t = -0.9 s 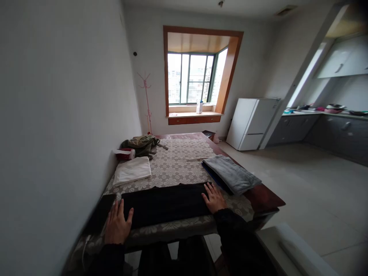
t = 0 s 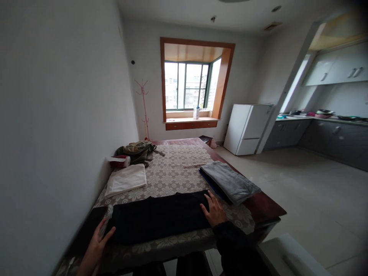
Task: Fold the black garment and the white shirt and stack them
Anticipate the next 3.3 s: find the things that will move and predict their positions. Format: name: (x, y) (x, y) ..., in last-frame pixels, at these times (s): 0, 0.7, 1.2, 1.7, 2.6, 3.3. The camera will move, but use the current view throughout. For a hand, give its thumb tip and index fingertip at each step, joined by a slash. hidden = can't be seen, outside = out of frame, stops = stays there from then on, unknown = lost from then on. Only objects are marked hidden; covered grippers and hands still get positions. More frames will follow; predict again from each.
black garment: (159, 218) (163, 216) (171, 198) (182, 211) stops
right hand: (203, 203)/(204, 194) (162, 205)/(160, 200) (189, 193)/(177, 187) (201, 203)/(196, 190) (206, 210)/(198, 197) (205, 205)/(206, 193)

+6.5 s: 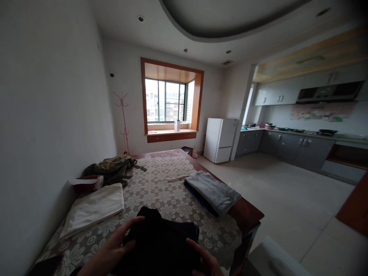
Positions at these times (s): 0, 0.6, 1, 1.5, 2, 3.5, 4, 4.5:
black garment: (163, 244) (187, 197) (201, 165) (207, 182) hidden hidden (209, 185) (201, 184)
left hand: (134, 242)/(141, 221) (151, 214)/(154, 211) stops
right hand: (194, 274)/(186, 243) (195, 189)/(191, 178) (214, 170)/(215, 162) (219, 176)/(220, 169) unknown

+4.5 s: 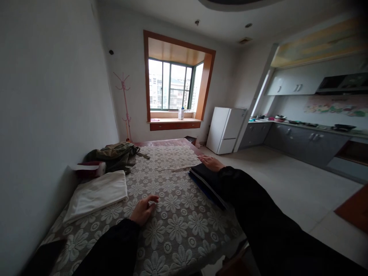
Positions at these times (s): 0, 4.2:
black garment: (208, 176) (222, 181)
white shirt: (98, 195) (159, 272)
right hand: (200, 161)/(196, 159) (202, 258)/(197, 243)

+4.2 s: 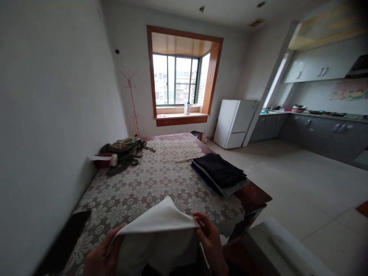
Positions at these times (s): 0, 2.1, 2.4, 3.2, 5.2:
white shirt: (160, 234) (157, 215) stops
right hand: (194, 227)/(192, 217) (196, 222)/(187, 208) (168, 207)/(166, 194) (190, 201)/(191, 190) (202, 201)/(200, 187)

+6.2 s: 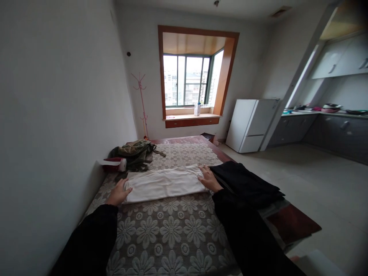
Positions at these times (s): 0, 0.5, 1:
left hand: (130, 185)/(129, 178) (134, 188)/(132, 181) (131, 199)/(129, 188)
right hand: (200, 176)/(198, 167) (194, 181)/(194, 173) (198, 182)/(196, 179)

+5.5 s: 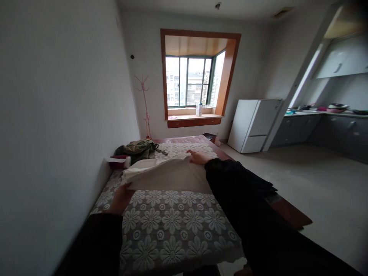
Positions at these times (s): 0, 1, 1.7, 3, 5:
white shirt: (167, 176) (163, 183) (165, 184) (166, 185) (167, 221)
right hand: (190, 163)/(186, 155) (193, 179)/(190, 174) (192, 173)/(191, 170) (191, 172)/(187, 169) (225, 212)/(223, 205)

